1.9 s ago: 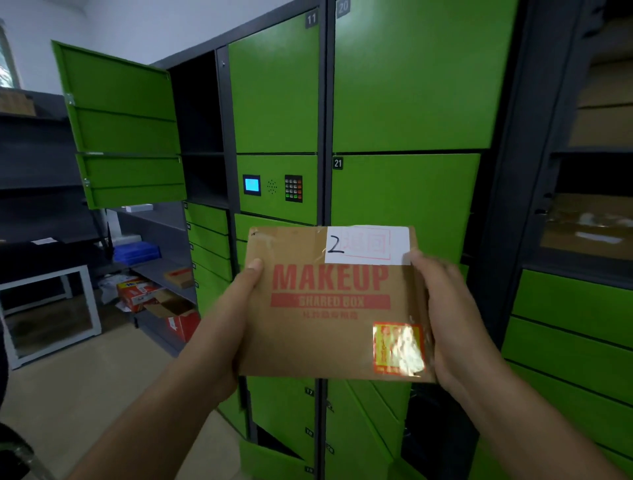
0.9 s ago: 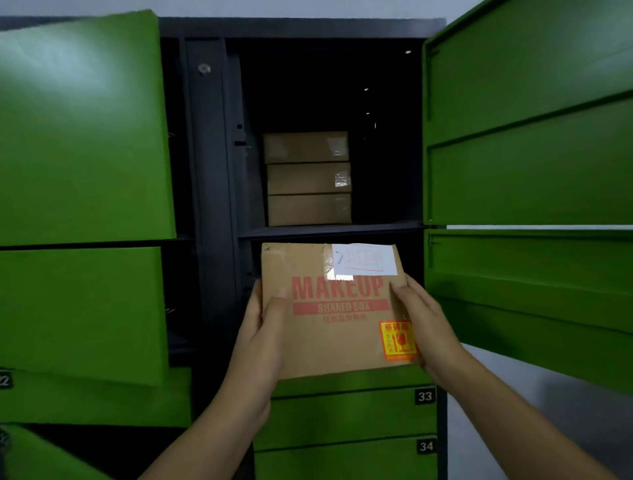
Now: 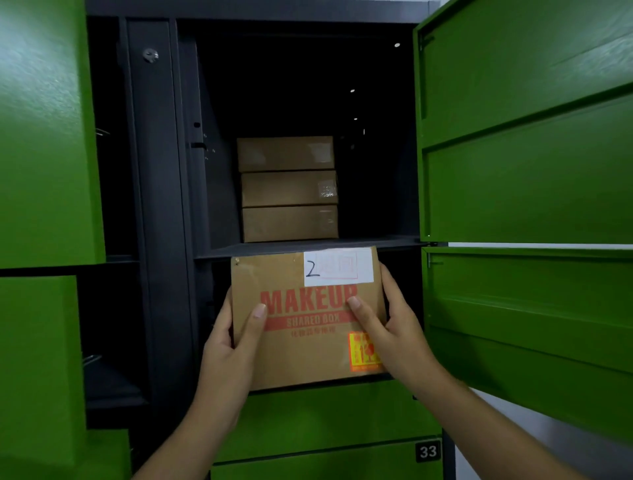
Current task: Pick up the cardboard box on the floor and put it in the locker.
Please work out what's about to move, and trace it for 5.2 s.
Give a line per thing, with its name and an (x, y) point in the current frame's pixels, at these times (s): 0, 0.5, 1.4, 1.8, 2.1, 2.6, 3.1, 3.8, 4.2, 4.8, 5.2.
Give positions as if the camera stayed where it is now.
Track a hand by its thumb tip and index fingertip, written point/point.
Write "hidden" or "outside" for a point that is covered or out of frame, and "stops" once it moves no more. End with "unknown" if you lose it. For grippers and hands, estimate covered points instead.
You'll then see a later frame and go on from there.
cardboard box with red MAKEUP print, marked 2: (308, 319) (313, 332) (363, 311) (357, 299) (365, 291) (360, 283) (354, 276) (361, 288) stops
left hand: (260, 306)/(250, 278) (235, 298)/(235, 295) (350, 286)/(333, 270) (345, 287)/(327, 270) (346, 284)/(327, 283) (337, 279)/(326, 288) (338, 280)/(326, 286) (286, 306)/(297, 303) (239, 353)/(254, 353) outside unknown
right hand: (354, 304)/(365, 265) (357, 291)/(376, 264) (370, 290)/(397, 260) (355, 314)/(360, 274) (350, 294)/(361, 262) (349, 297)/(356, 263) (349, 302)/(351, 268) (361, 294)/(357, 299) (367, 335)/(354, 337) outside outside

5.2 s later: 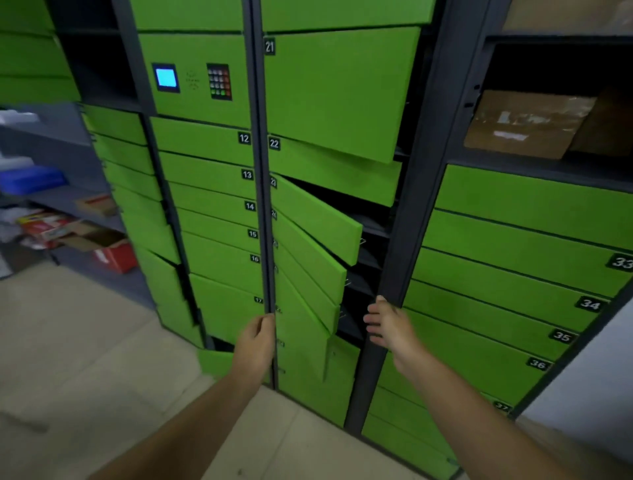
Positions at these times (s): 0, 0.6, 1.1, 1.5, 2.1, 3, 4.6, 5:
left hand: (269, 318)/(278, 318) (143, 450)/(153, 460) outside outside outside outside outside outside
right hand: (379, 299)/(366, 311) (266, 381)/(268, 400) outside outside outside outside outside (78, 169)/(43, 187)

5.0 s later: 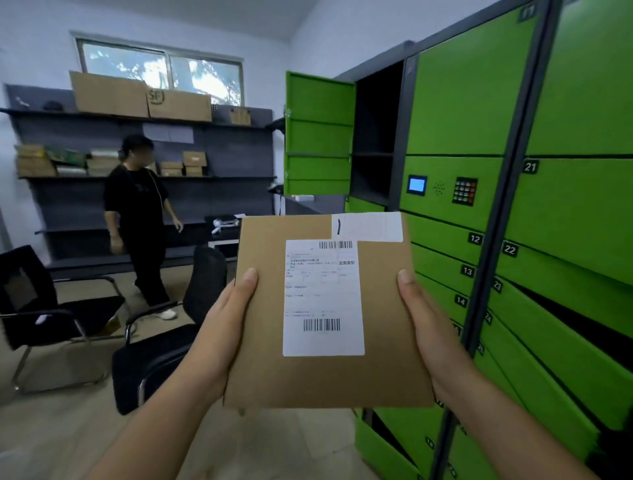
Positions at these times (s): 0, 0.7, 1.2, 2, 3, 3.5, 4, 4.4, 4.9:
flat cardboard box with shipping label, marked 1: (327, 309) (375, 310) (406, 311) (630, 319) hidden hidden outside outside outside

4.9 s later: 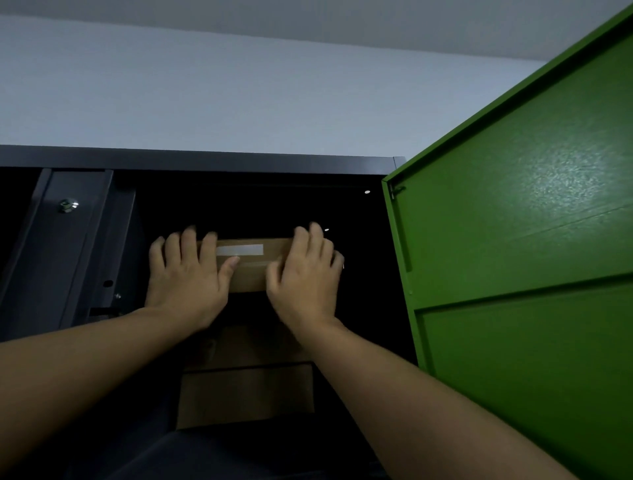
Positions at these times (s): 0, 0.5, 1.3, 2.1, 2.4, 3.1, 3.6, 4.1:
flat cardboard box with shipping label, marked 1: (247, 265) (243, 258) (242, 260) (250, 269) (230, 280) stops
left hand: (229, 260)/(203, 244) (240, 253)/(222, 217) (247, 268)/(227, 234) (249, 298)/(226, 264) (251, 301)/(226, 279) (157, 315)/(163, 326) outside unknown
right hand: (278, 257)/(298, 233) (259, 264)/(285, 227) (259, 269)/(271, 233) (266, 282)/(272, 253) (277, 286)/(273, 259) (284, 275)/(274, 308) outside unknown

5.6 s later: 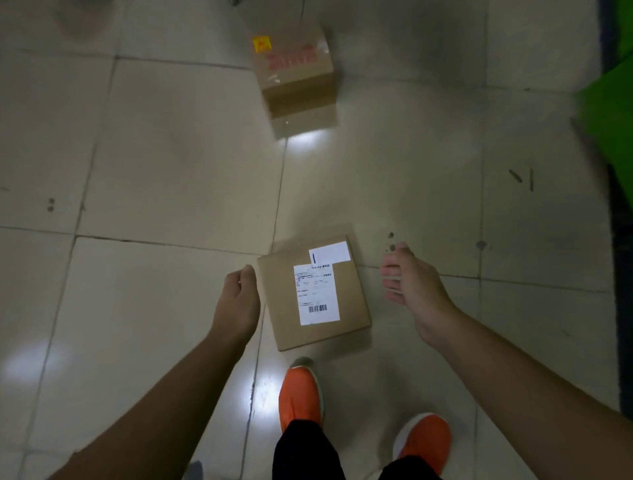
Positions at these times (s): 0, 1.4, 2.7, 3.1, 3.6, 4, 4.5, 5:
flat cardboard box with shipping label, marked 1: (314, 294) (315, 203) hidden hidden hidden hidden hidden hidden
left hand: (247, 268)/(255, 275) (226, 185)/(251, 189) unknown
right hand: (395, 245)/(378, 267) (389, 163)/(377, 169) unknown

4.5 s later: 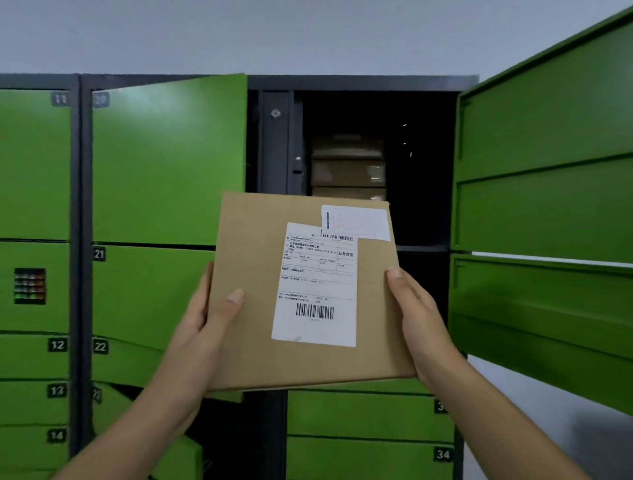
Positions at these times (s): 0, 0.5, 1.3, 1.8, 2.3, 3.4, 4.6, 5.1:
flat cardboard box with shipping label, marked 1: (310, 291) (366, 212) (390, 181) (407, 193) (404, 203) (407, 204) (407, 204) hidden
left hand: (235, 291)/(216, 258) (319, 205)/(296, 184) (397, 183)/(372, 158) (402, 210)/(394, 174) (359, 225)/(361, 207) (358, 215)/(348, 209) (121, 462)/(139, 458) outside
right hand: (390, 270)/(372, 265) (428, 192)/(412, 194) (415, 157)/(398, 166) (407, 184)/(417, 157) (402, 216)/(399, 184) (408, 211)/(408, 206) (313, 401)/(308, 405) outside

